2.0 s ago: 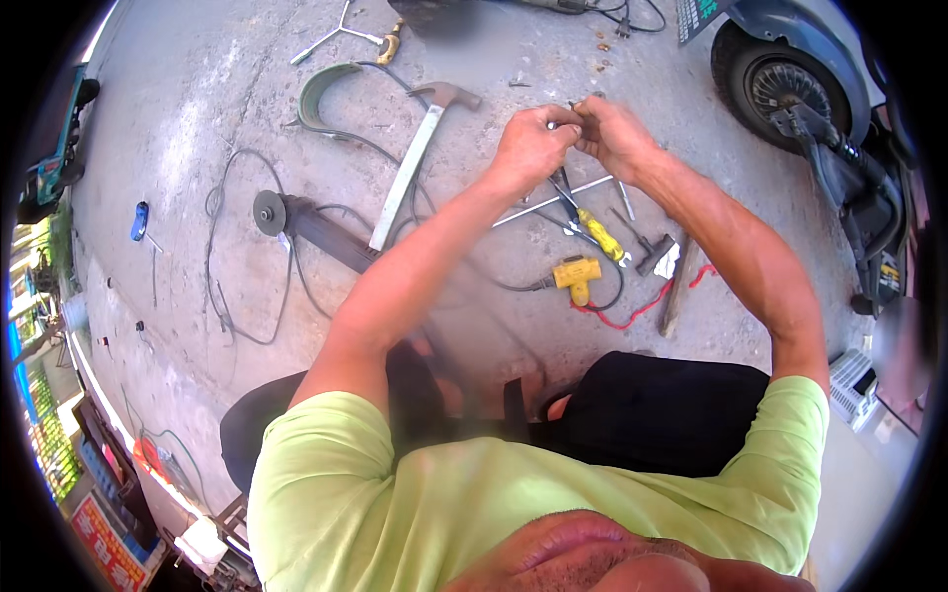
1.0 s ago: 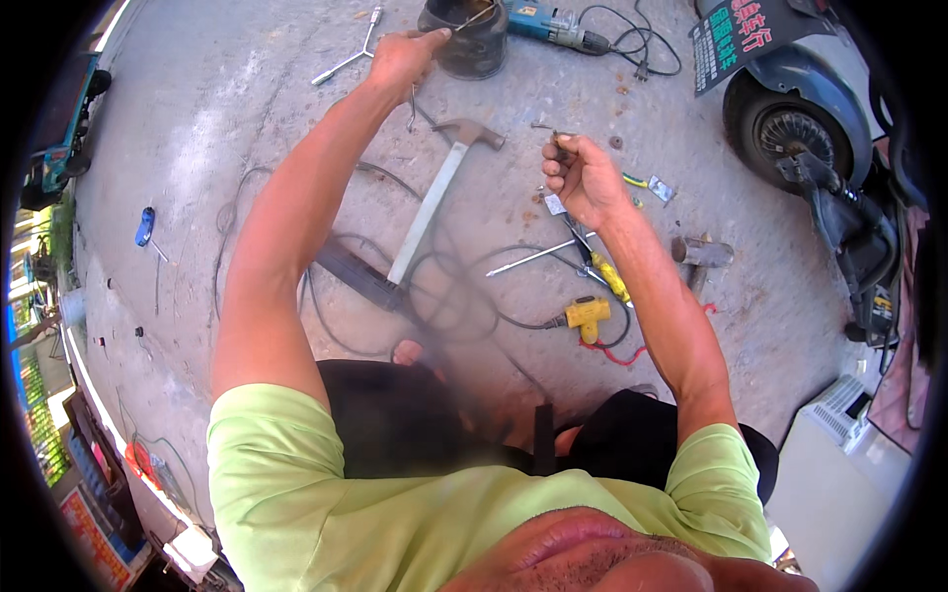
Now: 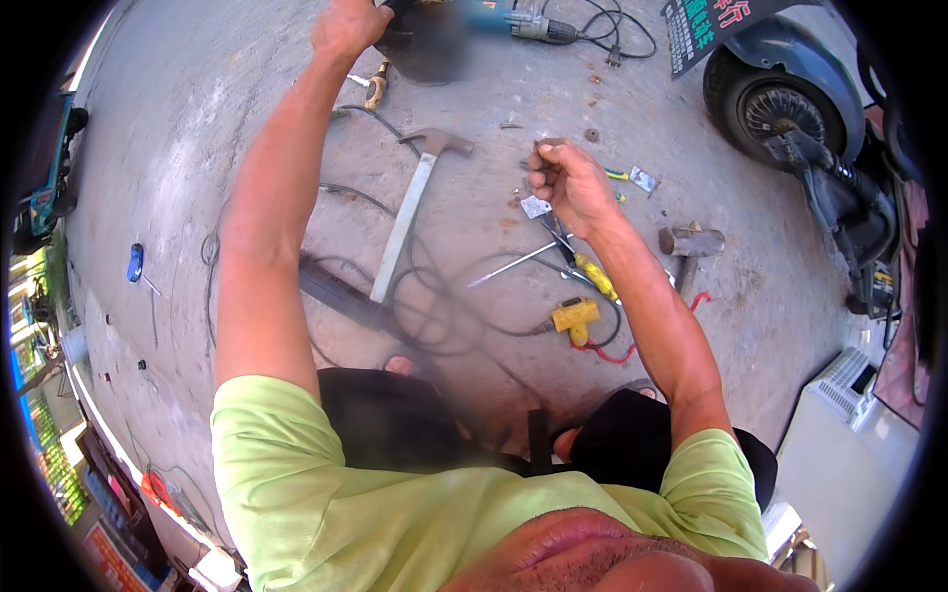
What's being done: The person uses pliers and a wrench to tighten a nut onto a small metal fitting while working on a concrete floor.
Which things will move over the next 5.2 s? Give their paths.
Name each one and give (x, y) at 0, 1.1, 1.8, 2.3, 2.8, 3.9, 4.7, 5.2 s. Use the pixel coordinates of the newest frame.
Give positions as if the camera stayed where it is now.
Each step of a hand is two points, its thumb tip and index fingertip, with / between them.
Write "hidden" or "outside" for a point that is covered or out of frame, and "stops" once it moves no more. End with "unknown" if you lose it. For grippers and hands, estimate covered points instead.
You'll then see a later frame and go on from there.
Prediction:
thin metal applicator rod: hidden (446, 105) (464, 126) (470, 121) (454, 125) (484, 112) (482, 120) (483, 126)
small metal fitting: (539, 145) (522, 112) (524, 102) (523, 102) (519, 103) (524, 99) (526, 102) (508, 112)
left hand: (379, 10)/(367, 13) (428, 114)/(424, 116) (454, 141)/(435, 137) (445, 137)/(432, 132) (442, 137)/(426, 132) (457, 138)/(440, 139) (455, 150)/(436, 151) (467, 150)/(449, 145)
right hand: (545, 147)/(539, 150) (526, 108)/(520, 104) (535, 100)/(533, 113) (528, 106)/(524, 108) (525, 112)/(521, 109) (534, 104)/(525, 109) (539, 104)/(528, 111) (522, 109)/(508, 121)

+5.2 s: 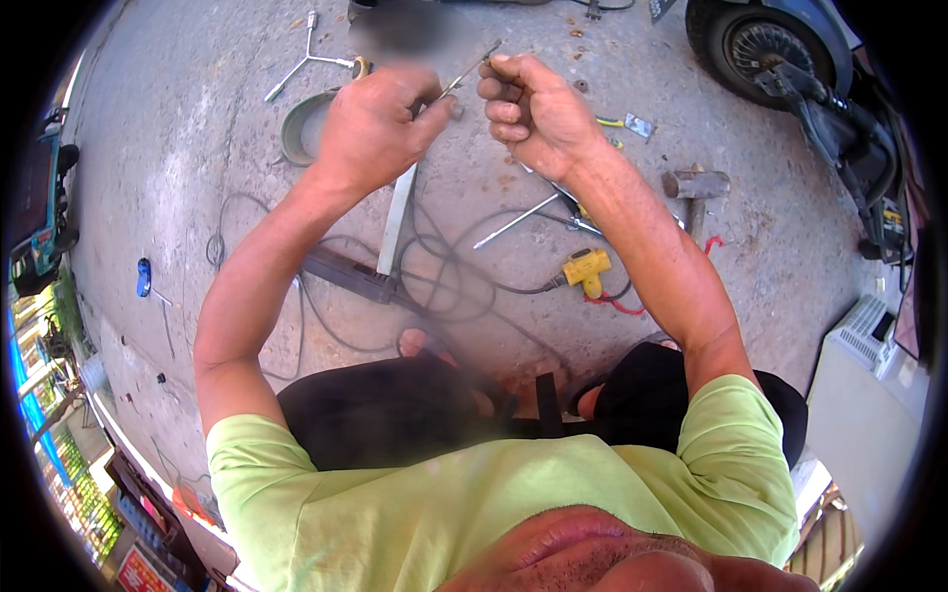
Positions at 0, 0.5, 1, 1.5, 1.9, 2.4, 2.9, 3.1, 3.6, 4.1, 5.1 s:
small silver combination wrench: hidden hidden hidden hidden hidden hidden hidden hidden (380, 172) (416, 231) (433, 230)
thin metal applicator rod: (464, 75) (445, 79) (466, 70) (466, 73) (450, 59) (373, 17) hidden hidden hidden hidden hidden
small metal fitting: (487, 61) (498, 56) (495, 63) (492, 65) (505, 54) (523, 78) (508, 97) (507, 102) (478, 113) (500, 110) (490, 134)
left hand: (450, 100)/(432, 98) (431, 104)/(410, 101) (445, 99)/(431, 96) (442, 100)/(427, 100) (427, 87)/(414, 94) (369, 31)/(360, 37) (361, 86)/(352, 93) (368, 89)/(356, 94) (392, 99)/(421, 93) (450, 183)/(459, 178) (460, 147)/(465, 135)
right hand: (500, 56)/(489, 70) (507, 56)/(500, 66) (509, 60)/(493, 70) (501, 61)/(492, 72) (512, 60)/(505, 68) (527, 85)/(521, 88) (514, 101)/(507, 101) (511, 106)/(505, 110) (484, 115)/(481, 119) (506, 115)/(499, 122) (494, 143)/(494, 141)

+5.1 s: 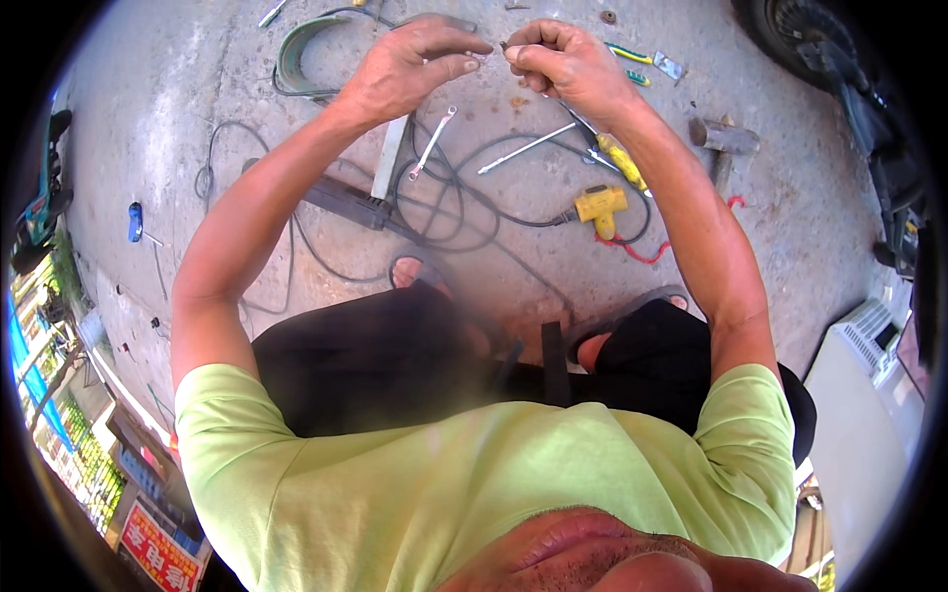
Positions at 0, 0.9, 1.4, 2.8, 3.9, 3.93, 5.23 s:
small metal fitting: (504, 47) (487, 35) (485, 31) (480, 23) (492, 28) stops
left hand: (469, 58)/(475, 47) (460, 44)/(467, 27) (469, 43)/(474, 23) (448, 27)/(462, 13) (466, 35)/(473, 17) (466, 33)/(473, 16) (473, 33)/(466, 24)
right hand: (509, 56)/(509, 56) (496, 41)/(500, 41) (499, 39)/(507, 37) (489, 26)/(496, 24) (500, 14)/(502, 53) (501, 13)/(499, 52) (505, 25)/(488, 58)

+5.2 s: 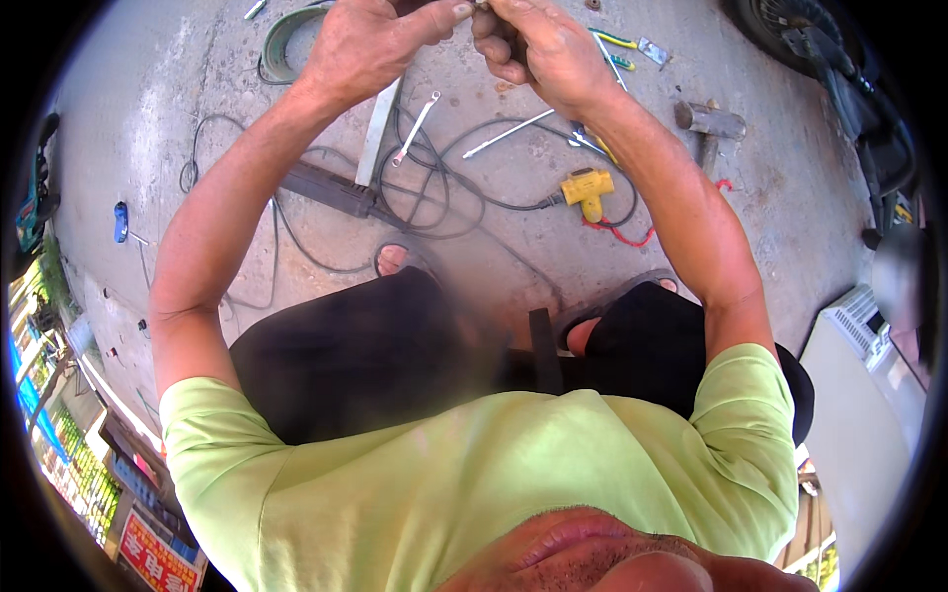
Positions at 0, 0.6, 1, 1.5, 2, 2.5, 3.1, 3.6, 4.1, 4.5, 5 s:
yellow-handled pliers: (607, 44) (607, 44) (607, 44) (562, 27) (555, 1) outside (316, 24) (387, 29) (441, 42) (502, 15) hidden
small silver combination wrench: (416, 127) (416, 127) (416, 127) (416, 127) (416, 127) (416, 127) (416, 127) (416, 127) (416, 127) (408, 122) (407, 27)
small metal fitting: (480, 4) (437, 44) (433, 46) (428, 48) (436, 27) outside outside (437, 0) outside outside outside
left hand: (462, 14)/(454, 6) (427, 43)/(426, 46) (422, 46)/(424, 47) (420, 48)/(422, 50) (422, 30)/(428, 27) outside (425, 4)/outside (424, 9)/outside (426, 111)/(409, 103) (425, 97)/(417, 99) (426, 19)/(419, 21)
right hand: (493, 6)/(476, 39) (512, 85)/(514, 71) (560, 55)/(552, 41) (577, 45)/(566, 21) (578, 26)/(575, 1) (495, 77)/(476, 47) (477, 99)/(454, 43) (462, 100)/(452, 67) (484, 79)/(469, 64) (486, 79)/(475, 66) (484, 77)/(443, 64)

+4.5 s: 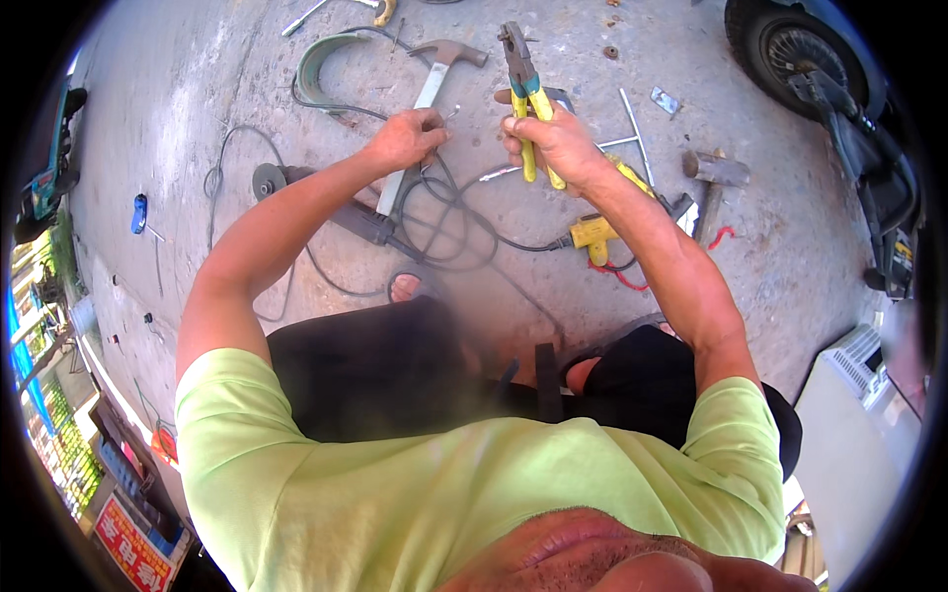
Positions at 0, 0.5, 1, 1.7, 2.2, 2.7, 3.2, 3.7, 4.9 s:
yellow-handled pliers: (527, 93) (512, 92) (511, 95) (507, 94) (505, 99) (494, 119) (483, 117) (477, 117) (534, 53)
small silver combination wrench: (430, 157) (439, 71) (436, 77) (434, 75) (426, 70) (408, 48) (407, 27) (404, 28) (493, 41)
small metal fitting: (504, 36) (484, 24) (480, 26) (477, 23) (474, 27) (454, 56) (443, 59) (432, 57) outside
left hand: (447, 134)/(440, 135) (456, 63)/(448, 63) (453, 68)/(449, 73) (448, 59)/(453, 63) (440, 67)/(445, 64) (388, 56)/(379, 39) outside outside (520, 108)/(493, 67)
right hand: (506, 123)/(496, 108) (505, 125)/(468, 107) (504, 127)/(460, 110) (495, 134)/(457, 111) (496, 140)/(458, 116) (481, 161)/(461, 137) (467, 159)/(456, 138) (465, 156)/(457, 135) (503, 83)/(516, 59)

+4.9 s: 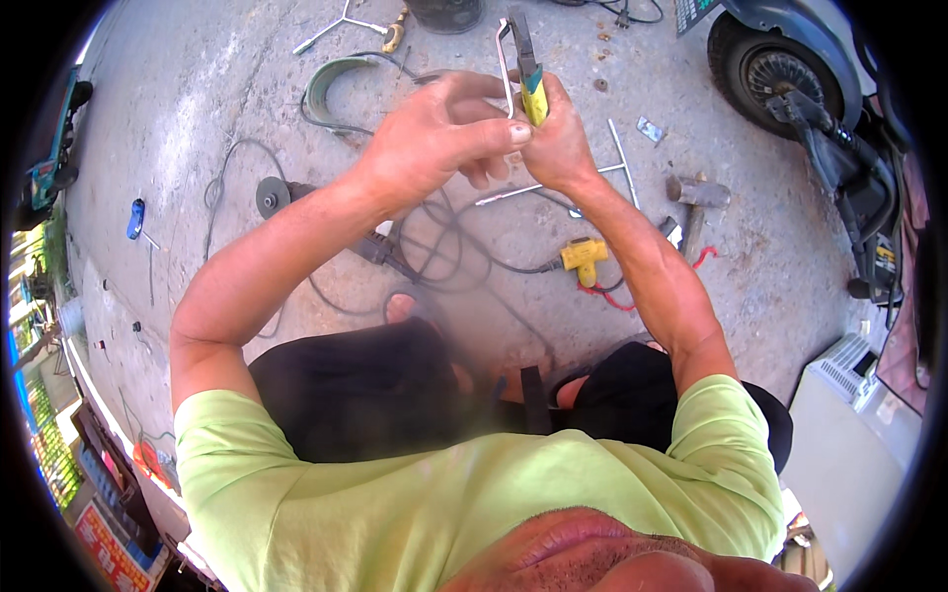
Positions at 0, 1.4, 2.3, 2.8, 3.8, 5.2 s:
yellow-handled pliers: (532, 84) (520, 85) (503, 127) (506, 134) (504, 120) (480, 150)
small silver combination wrench: (504, 71) (484, 81) (413, 62) (420, 74) (433, 79) (399, 57)
small metal fitting: (508, 24) (486, 17) (457, 63) (462, 66) (460, 43) (439, 81)
left hand: (523, 131)/(498, 95) (510, 170)/(505, 133) (383, 62)/(391, 49) (414, 91)/(411, 80) (449, 87)/(440, 118) outside/(354, 5)
right hand: (503, 111)/(515, 90) (510, 130)/(492, 115) (498, 170)/(476, 159) (523, 162)/(480, 174) (514, 183)/(461, 146) (470, 211)/(449, 200)

